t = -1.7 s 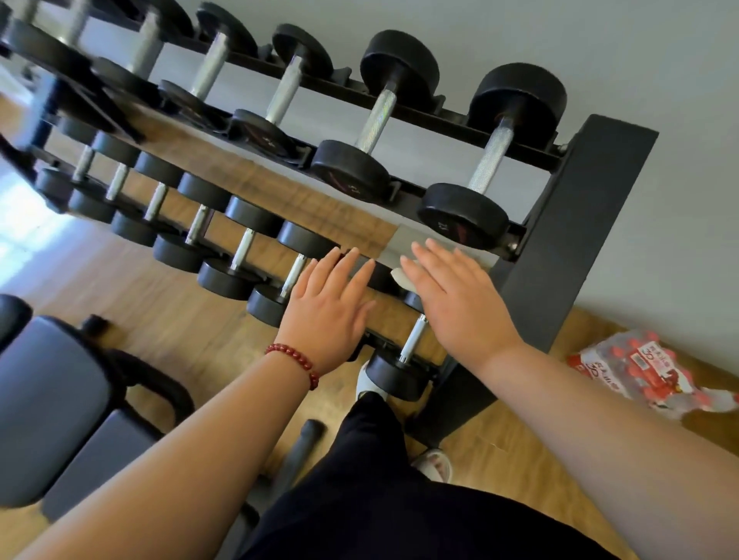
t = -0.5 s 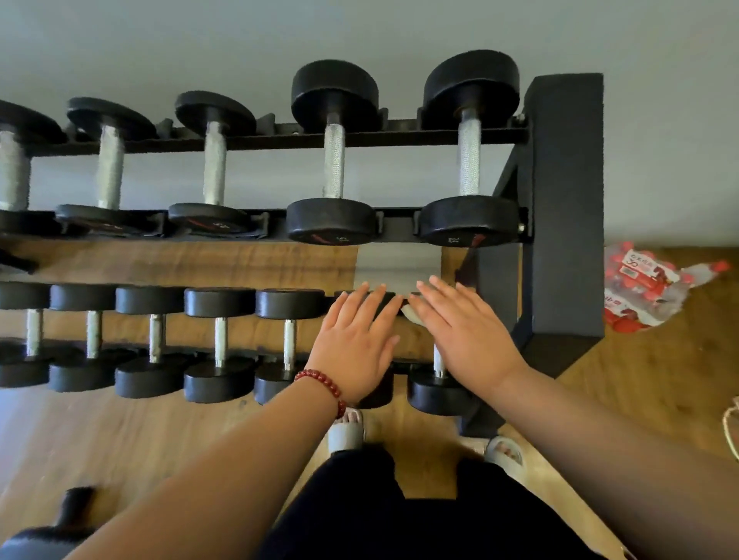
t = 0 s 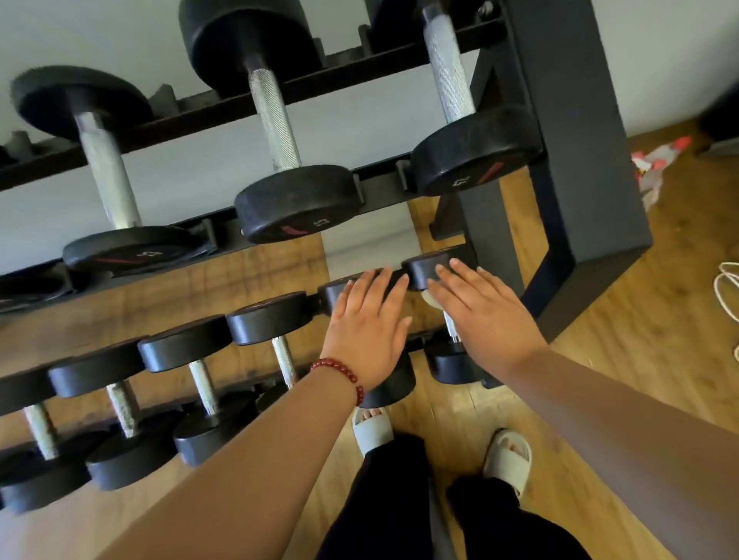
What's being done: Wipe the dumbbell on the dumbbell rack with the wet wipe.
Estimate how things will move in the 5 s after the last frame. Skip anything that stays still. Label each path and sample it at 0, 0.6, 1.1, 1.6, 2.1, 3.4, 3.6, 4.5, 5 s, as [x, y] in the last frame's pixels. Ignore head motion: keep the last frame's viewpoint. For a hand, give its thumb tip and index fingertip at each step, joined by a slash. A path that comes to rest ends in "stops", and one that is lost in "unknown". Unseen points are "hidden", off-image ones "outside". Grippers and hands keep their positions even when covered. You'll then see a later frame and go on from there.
white wet wipe: [431, 299] [444, 298] [447, 296] [443, 303] [445, 304] [445, 303] [441, 295] [442, 301] [445, 301]
left hand: [406, 316]/[398, 277] [426, 310]/[419, 286] [436, 301]/[435, 272] [428, 296]/[430, 272] [422, 301]/[419, 277] stops
right hand: [470, 326]/[437, 282] [464, 317]/[448, 288] [458, 311]/[437, 288] [443, 313]/[437, 293] [442, 301]/[438, 298] [427, 306]/[432, 296] [425, 290]/[428, 290] [426, 299]/[431, 296] [424, 303]/[432, 300]

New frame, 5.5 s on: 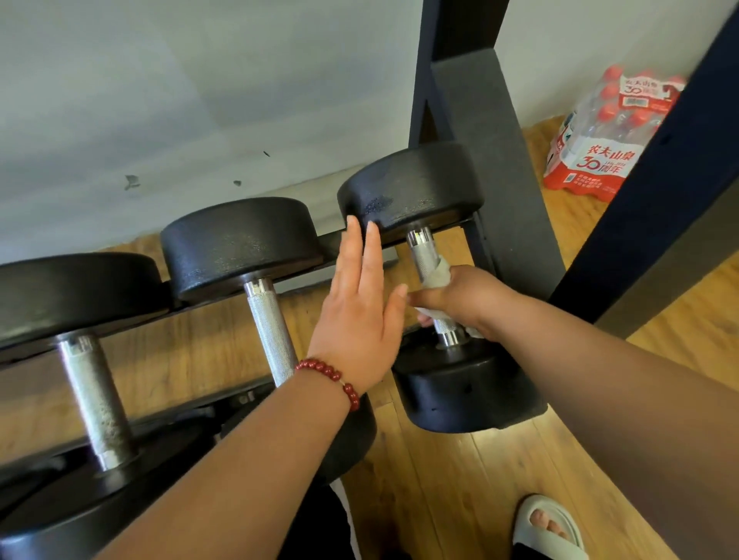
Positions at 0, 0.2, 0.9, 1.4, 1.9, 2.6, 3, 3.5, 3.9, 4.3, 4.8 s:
white wet wipe: [436, 289] [436, 294] [433, 291] [430, 277] [425, 264] [439, 301] [435, 292] [438, 298] [433, 298] [444, 284] [452, 309]
left hand: [403, 284]/[370, 220] [432, 323]/[403, 271] [427, 339]/[407, 303] [421, 340]/[407, 304] [420, 339]/[406, 305] [421, 336]/[409, 304] [420, 339]/[408, 304] [422, 337]/[407, 305] [424, 336]/[406, 304] [423, 323]/[405, 297] [449, 321]/[436, 277]
right hand: [398, 298]/[412, 299] [397, 289]/[415, 297] [414, 287]/[420, 264] [398, 262]/[405, 264] [386, 244]/[399, 257] [388, 290]/[406, 288] [391, 273]/[404, 279] [388, 287]/[402, 280] [403, 282]/[413, 272] [445, 271]/[450, 250] [460, 288]/[470, 244]

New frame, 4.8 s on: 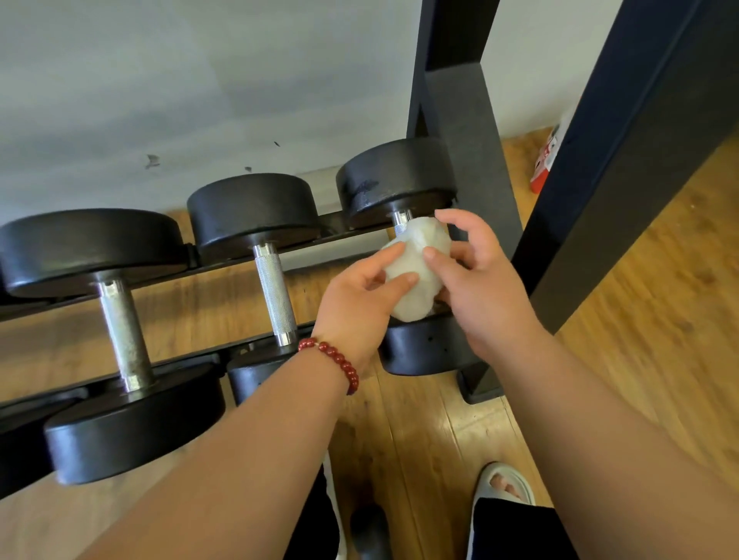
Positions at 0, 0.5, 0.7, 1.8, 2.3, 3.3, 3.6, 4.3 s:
white wet wipe: [416, 266] [410, 289] [406, 276] [397, 243] [397, 228] [393, 226] stops
left hand: [413, 276]/[405, 241] [402, 271]/[403, 271] [416, 266]/[405, 251] [409, 229]/[409, 237] [413, 214]/[412, 227] [415, 214]/[413, 232] [424, 200]/[403, 226] [425, 204]/[409, 232]
right hand: [422, 249]/[430, 214] [420, 269]/[417, 259] [417, 262]/[412, 255] [442, 268]/[430, 270] stops

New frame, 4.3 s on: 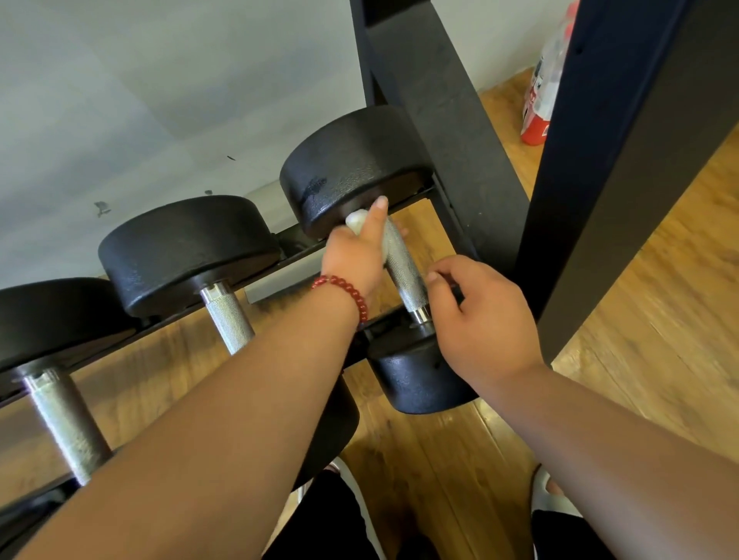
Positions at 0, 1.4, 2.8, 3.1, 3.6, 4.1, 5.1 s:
white wet wipe: [360, 223] [401, 285] [408, 322] [410, 319] [388, 271] [401, 275] [424, 282]
left hand: [395, 190]/[387, 228] [399, 249]/[408, 269] [431, 309]/[426, 323] [440, 308]/[434, 321] [401, 281]/[397, 233] [418, 309]/[445, 288] [423, 284]/[429, 263]
right hand: [434, 270]/[423, 280] [435, 284]/[430, 279] [456, 296]/[443, 294] [459, 297]/[444, 295] [458, 297]/[443, 295] [461, 295]/[449, 305] [466, 324]/[464, 294]

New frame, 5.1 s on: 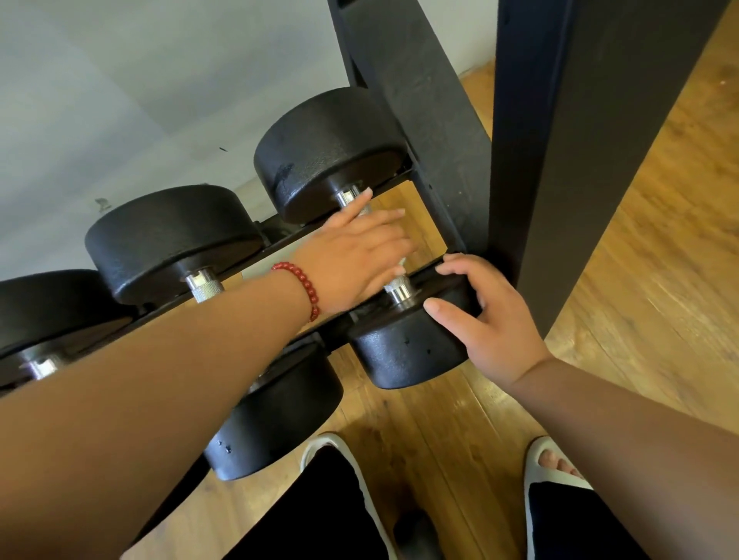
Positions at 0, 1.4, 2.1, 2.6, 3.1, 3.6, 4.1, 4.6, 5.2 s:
white wet wipe: [400, 263] hidden hidden [372, 233] [368, 251] [361, 267] [400, 259] hidden hidden
left hand: [397, 264]/[405, 244] [397, 261]/[401, 246] [386, 279]/[405, 243] [367, 258]/[369, 222] [364, 203]/[368, 217] [377, 251]/[382, 253] [402, 262]/[406, 240] [409, 273]/[406, 266] [410, 251]/[403, 241]

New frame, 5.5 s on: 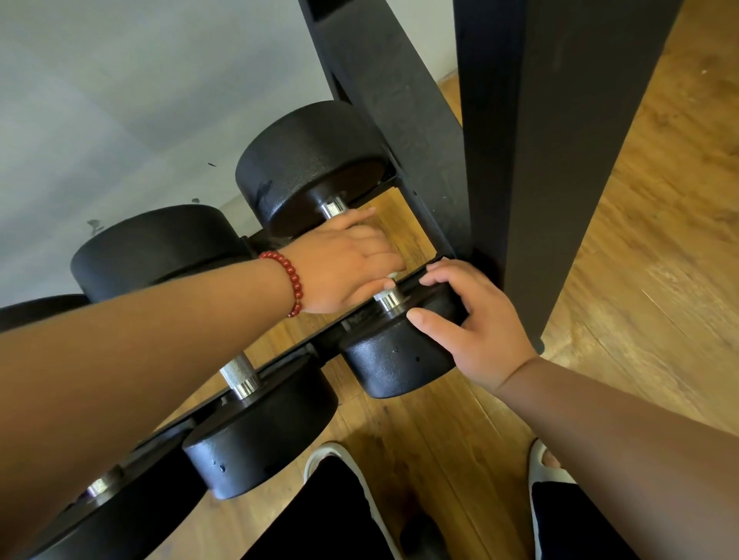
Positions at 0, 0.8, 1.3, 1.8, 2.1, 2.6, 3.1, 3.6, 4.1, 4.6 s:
white wet wipe: hidden [359, 278] [380, 248] [368, 246] [374, 245] [374, 241] [381, 260] [378, 242] [348, 299] [252, 456]
left hand: [391, 277]/[393, 267] [341, 243]/[345, 252] [326, 263]/[354, 257] [328, 288]/[353, 278] [330, 287]/[354, 280] [335, 289]/[358, 281] [334, 292]/[355, 279] [334, 288]/[354, 279] [317, 355]/[311, 321] [201, 506]/[188, 447]
right hand: [412, 310]/[417, 288] [368, 276]/[358, 257] [385, 233]/[381, 224] [360, 218]/[352, 228] [369, 233]/[365, 217] [359, 228]/[353, 219] [360, 252]/[360, 257] [365, 252]/[357, 220] [393, 333]/[353, 292] [316, 468]/[231, 423]

